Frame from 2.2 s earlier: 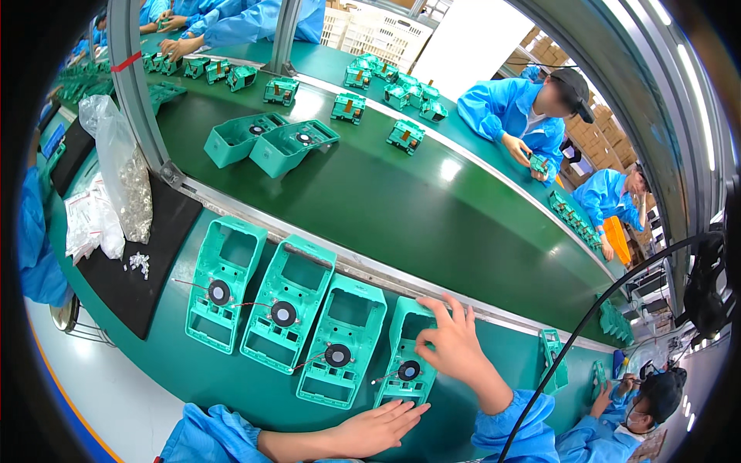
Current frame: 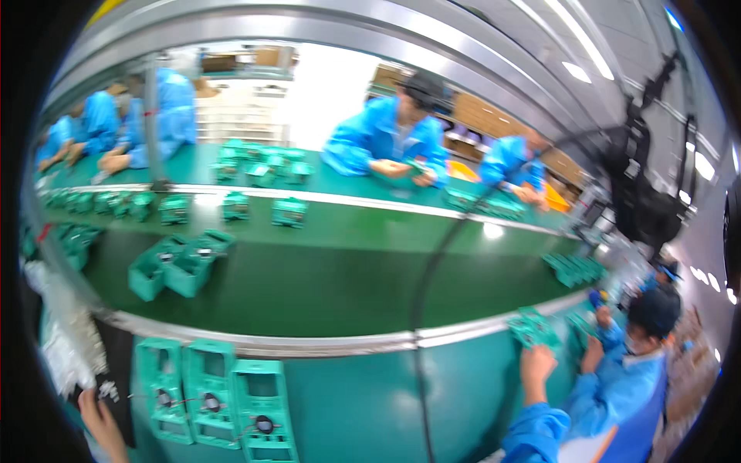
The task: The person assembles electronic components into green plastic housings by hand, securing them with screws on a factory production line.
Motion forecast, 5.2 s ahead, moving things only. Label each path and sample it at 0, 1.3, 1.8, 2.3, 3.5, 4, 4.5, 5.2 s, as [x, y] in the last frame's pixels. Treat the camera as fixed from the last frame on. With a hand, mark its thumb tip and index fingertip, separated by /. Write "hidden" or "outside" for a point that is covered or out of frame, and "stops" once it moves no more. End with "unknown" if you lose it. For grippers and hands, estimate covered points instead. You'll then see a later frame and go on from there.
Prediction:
green plastic housing with fan: [533, 330] hidden hidden hidden [544, 345] stops
green plastic housing with fan: [198, 263] [244, 268] hidden hidden [318, 390] stops
left hand: [97, 406]/[88, 391] [102, 434]/[90, 425] [110, 441]/[108, 440] unknown
right hand: [528, 353]/[534, 353] [220, 314]/[231, 303] unknown

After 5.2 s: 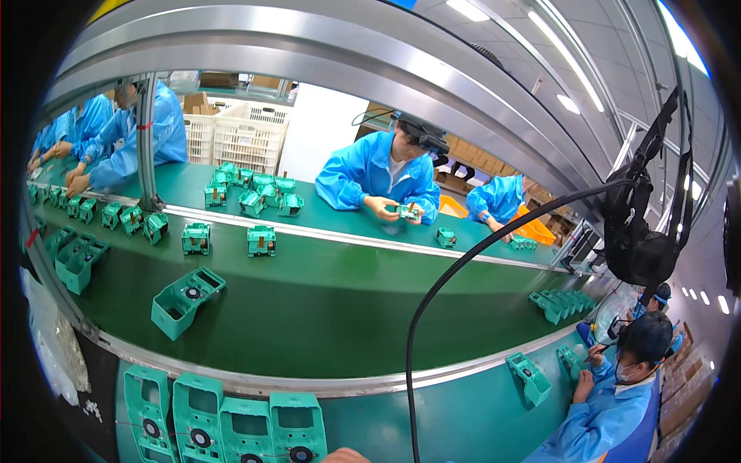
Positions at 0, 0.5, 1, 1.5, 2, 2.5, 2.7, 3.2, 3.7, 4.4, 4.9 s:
green plastic housing with fan: [298, 432] [298, 432] [298, 432] [298, 432] [298, 432] [317, 424] [317, 431] [325, 443] [324, 451] [320, 452] [317, 449]

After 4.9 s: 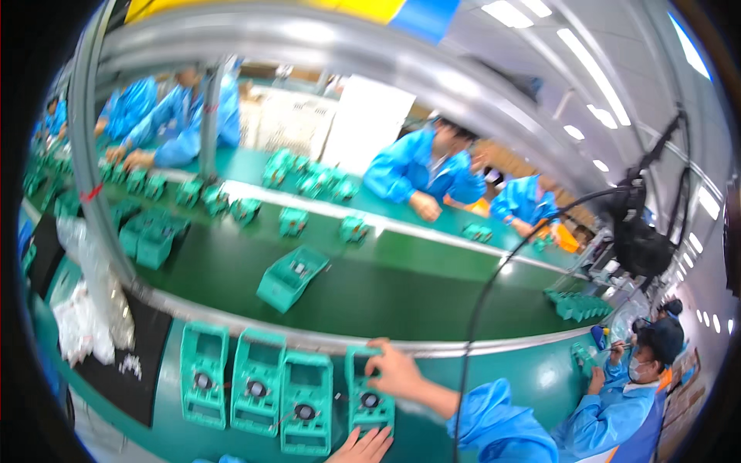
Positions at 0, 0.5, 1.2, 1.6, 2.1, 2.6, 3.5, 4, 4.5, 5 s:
green plastic housing with fan: [369, 392] [389, 386] [547, 367] [531, 382] stops
green plastic housing with fan: [292, 277] [292, 277] [292, 277] [292, 277] [309, 276] [315, 292] [363, 412] [368, 399] stops
left hand: outside/[389, 440] outside/[397, 437] [393, 461]/[404, 439] [380, 457]/[388, 437] [360, 454]/[368, 436] [347, 460]/[352, 444] [128, 383]/[125, 386] [385, 437]/[383, 431] [391, 435]/[389, 431] [384, 436]/[382, 434]
right hand: [371, 383]/[372, 374] [416, 378]/[405, 374] [546, 388]/[550, 385] [446, 340]/[449, 326] [289, 300]/[300, 289] [325, 319]/[330, 312] [397, 403]/[384, 405] [385, 439]/[391, 431] [395, 432]/[397, 427] [389, 425]/[391, 422]

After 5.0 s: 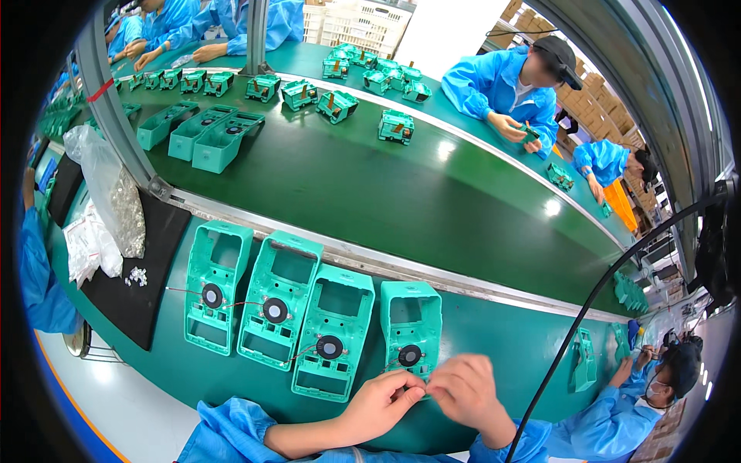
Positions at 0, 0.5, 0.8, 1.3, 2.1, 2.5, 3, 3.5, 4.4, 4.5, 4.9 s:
green plastic housing with fan: [410, 338] [406, 345] [406, 341] [406, 340] [417, 336] [554, 338] [588, 330] [585, 344] stops
green plastic housing with fan: [226, 140] [226, 140] [226, 140] [226, 140] [226, 140] [226, 140] [245, 132] [431, 349] [437, 350] [441, 346] [446, 322]
left hand: [423, 395]/[420, 391] [410, 433]/[424, 401] [409, 429]/[423, 398] [412, 431]/[429, 397] [410, 429]/[431, 406] [200, 269]/[197, 261] [246, 150]/[244, 146] [406, 319]/[417, 319] [122, 305]/[119, 305] [115, 294]/[113, 296] [415, 423]/[419, 409]
right hand: [433, 382]/[438, 380] [415, 338]/[420, 337] [412, 333]/[418, 331] [418, 323]/[409, 307] [463, 329]/[451, 325] [560, 375]/[565, 370] [584, 348]/[595, 344] [475, 329]/[484, 298] [473, 333]/[494, 300] [477, 335]/[496, 302] [411, 419]/[414, 416]

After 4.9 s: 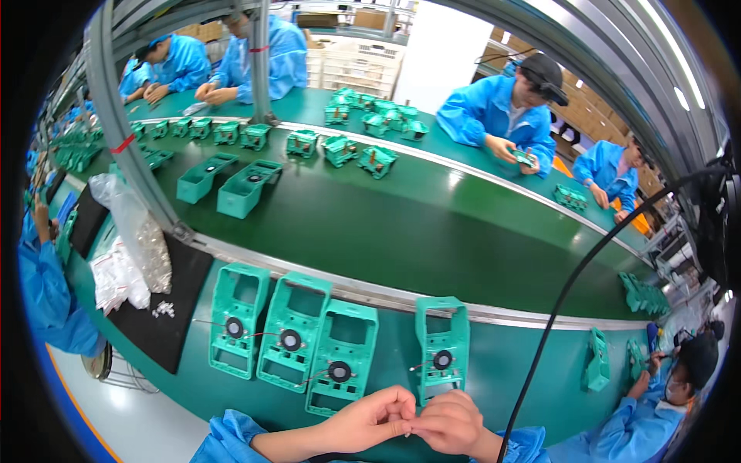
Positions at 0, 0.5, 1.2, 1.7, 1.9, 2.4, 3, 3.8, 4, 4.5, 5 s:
left hand: [408, 429]/[413, 419] [440, 414]/[441, 413] [430, 436]/[445, 406] [430, 435]/[443, 405] [431, 435]/[442, 405] [432, 434]/[444, 406] [435, 405]/[433, 404] [438, 413]/[442, 401] [430, 432]/[441, 408] stops
right hand: [407, 428]/[408, 424] [450, 413]/[458, 407] [445, 339]/[451, 338] [445, 338]/[448, 335] [438, 342]/[441, 338] [443, 341]/[444, 342] [441, 403]/[440, 397] [458, 372]/[461, 367] [457, 342]/[460, 338] [450, 341]/[455, 340] [452, 338]/[448, 326]

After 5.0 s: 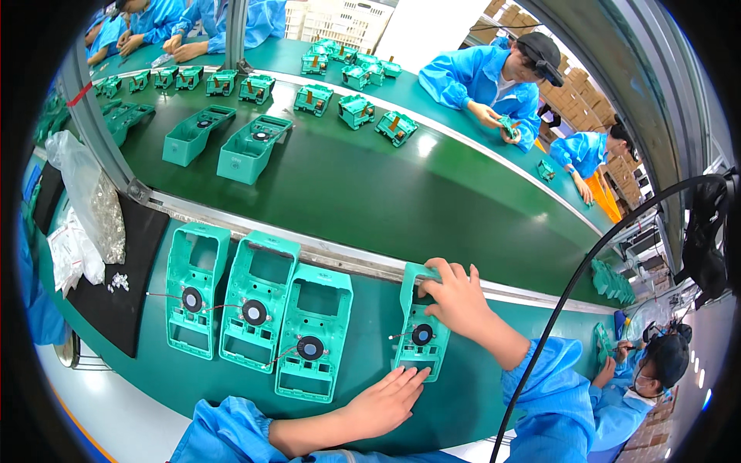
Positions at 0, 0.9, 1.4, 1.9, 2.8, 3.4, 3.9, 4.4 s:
green plastic housing with fan: [424, 323] [433, 322] [570, 364] [570, 364] [570, 364] [570, 364] [570, 364] hidden
left hand: [408, 414]/[418, 388] [391, 413]/[410, 393] [96, 330]/[86, 316] [93, 312]/[92, 309] [337, 404]/[343, 400] [304, 399]/[306, 395] [324, 430]/[329, 417] [322, 429]/[328, 417]
right hand: [433, 310]/[429, 296] [475, 319]/[469, 313] unknown

